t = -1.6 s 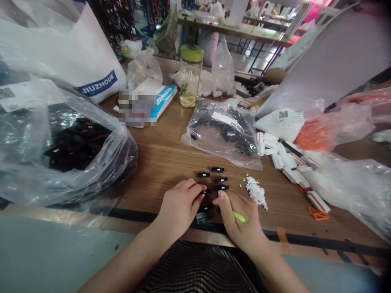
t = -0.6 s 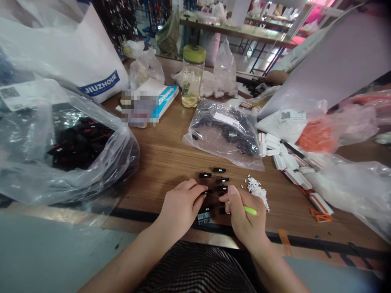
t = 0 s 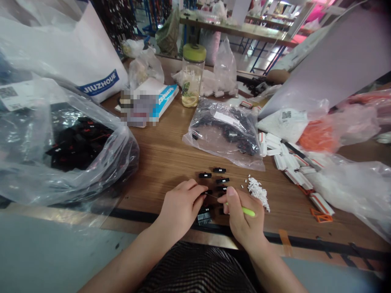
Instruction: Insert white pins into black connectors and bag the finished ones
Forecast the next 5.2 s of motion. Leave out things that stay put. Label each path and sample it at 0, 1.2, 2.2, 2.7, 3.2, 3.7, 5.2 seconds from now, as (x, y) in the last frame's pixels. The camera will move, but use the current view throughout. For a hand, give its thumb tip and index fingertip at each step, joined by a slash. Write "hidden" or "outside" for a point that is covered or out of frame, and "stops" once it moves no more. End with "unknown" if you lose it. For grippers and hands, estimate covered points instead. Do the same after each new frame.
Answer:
green-handled pick tool: (242, 209) (249, 203) (240, 192) (239, 191) (239, 190) (237, 190) (258, 196)
black connector: (205, 175) (205, 175) (207, 182) (207, 182) (208, 183) (208, 183) (201, 180)
left hand: (201, 194)/(207, 190) (199, 199)/(205, 194) (202, 184)/(209, 180) (203, 185)/(209, 180) (202, 184)/(208, 180) (202, 185)/(207, 180) (197, 182)/(203, 178)
right hand: (228, 192)/(218, 204) (238, 184)/(226, 198) (230, 174)/(221, 189) (229, 174)/(220, 189) (227, 173)/(219, 189) (228, 174)/(219, 188) (247, 179)/(235, 193)

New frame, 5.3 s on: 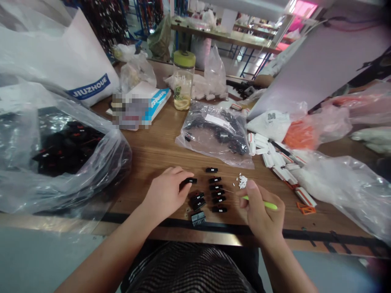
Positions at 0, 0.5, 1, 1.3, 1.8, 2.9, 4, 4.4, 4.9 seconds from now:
green-handled pick tool: (257, 202) (274, 222) (272, 230) (267, 232) (266, 236) (265, 236) (265, 238) (265, 240) (262, 238)
black connector: (191, 181) (179, 184) (168, 187) stops
black connector: (198, 203) (189, 195) (182, 190) stops
left hand: (189, 182)/(193, 177) (190, 196)/(192, 194) (218, 218)/(220, 213) (215, 218)/(218, 217) stops
right hand: (248, 182)/(236, 197) (266, 202)/(250, 214) (263, 208)/(247, 221) (258, 211)/(244, 227) (255, 214)/(241, 230) (252, 214)/(240, 228) (250, 217)/(238, 228) (249, 217)/(237, 230) (250, 217)/(238, 232)

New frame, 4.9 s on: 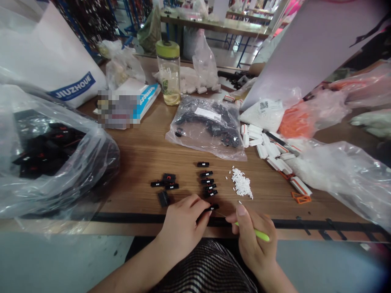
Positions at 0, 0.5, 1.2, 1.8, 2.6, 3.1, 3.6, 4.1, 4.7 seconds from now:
green-handled pick tool: (250, 230) (254, 232) (247, 222) (249, 205) (243, 214) (244, 216) (243, 218) (247, 218) (240, 214)
black connector: (213, 207) (213, 207) (213, 207) (212, 217) stops
black connector: (211, 193) (211, 193) (211, 193) (211, 193) (207, 200) stops
left hand: (206, 211)/(209, 210) (207, 211)/(209, 210) (206, 212)/(209, 211) (205, 210)/(206, 204) (201, 202)/(204, 200) stops
right hand: (238, 209)/(227, 224) (241, 210)/(227, 223) (231, 203)/(224, 219) (238, 188)/(229, 201) (232, 195)/(222, 211) (234, 196)/(223, 212) (229, 198)/(221, 214) (228, 196)/(221, 212) (224, 196)/(217, 212)

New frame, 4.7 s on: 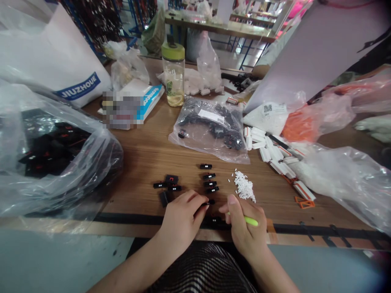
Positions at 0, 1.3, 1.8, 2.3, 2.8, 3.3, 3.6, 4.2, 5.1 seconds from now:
green-handled pick tool: (244, 218) (244, 217) (244, 215) (246, 201) (246, 208) (244, 209) (242, 208) (244, 205) (238, 201)
black connector: (210, 202) (209, 202) (210, 203) (210, 212) stops
black connector: (212, 190) (212, 190) (212, 190) (211, 190) (207, 197) stops
left hand: (203, 206)/(207, 204) (203, 205)/(207, 204) (203, 206)/(207, 205) (203, 200)/(207, 193) (201, 200)/(206, 198) stops
right hand: (227, 200)/(220, 215) (233, 197)/(223, 214) (232, 195)/(225, 213) (236, 184)/(227, 197) (237, 188)/(225, 204) (233, 189)/(223, 206) (229, 190)/(221, 206) (233, 186)/(223, 203) (227, 185)/(220, 202)

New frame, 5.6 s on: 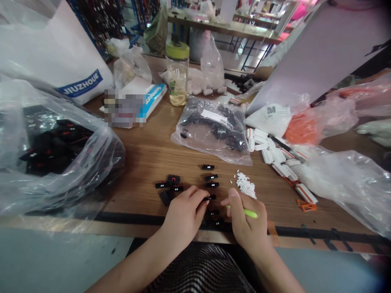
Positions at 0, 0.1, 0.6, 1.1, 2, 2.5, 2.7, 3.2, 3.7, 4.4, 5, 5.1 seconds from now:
green-handled pick tool: (242, 210) (239, 205) (251, 193) (240, 197) (243, 200) (241, 205) (243, 202) (242, 201) (243, 202) (234, 198) (244, 182) (241, 183)
black connector: (212, 185) (212, 185) (212, 185) (207, 189) (208, 191) (209, 192) (208, 192) (208, 191) (208, 192) (208, 191) (207, 195) (207, 195)
left hand: (203, 200)/(209, 198) (203, 200)/(209, 198) (206, 205)/(209, 202) (201, 192)/(206, 190) (202, 195)/(206, 193) (202, 194)/(207, 193) (202, 195)/(207, 192) (202, 195)/(207, 192) (202, 195)/(207, 192) (202, 195)/(207, 193) (199, 180)/(202, 178) (202, 179)/(203, 175)
right hand: (229, 193)/(221, 208) (225, 188)/(220, 205) (243, 177)/(234, 189) (231, 182)/(224, 194) (233, 183)/(224, 198) (226, 189)/(221, 202) (232, 185)/(224, 200) (230, 184)/(223, 200) (231, 186)/(223, 201) (222, 183)/(218, 199) (233, 168)/(226, 180) (231, 170)/(225, 182)

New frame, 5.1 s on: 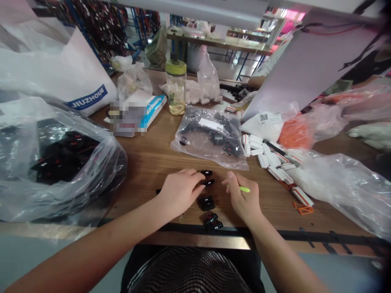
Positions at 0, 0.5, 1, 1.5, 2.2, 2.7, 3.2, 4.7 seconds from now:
green-handled pick tool: (238, 187) (240, 191) (235, 194) (234, 193) (233, 190) (229, 183) (231, 188) (226, 191)
left hand: (200, 185)/(202, 181) (201, 188)/(201, 184) (201, 188)/(199, 187) stops
right hand: (227, 175)/(222, 187) (228, 177)/(221, 189) (223, 180)/(218, 193) (223, 179)/(217, 192) (224, 176)/(218, 190) (219, 169)/(215, 185) (221, 173)/(216, 188) (213, 178)/(212, 192)

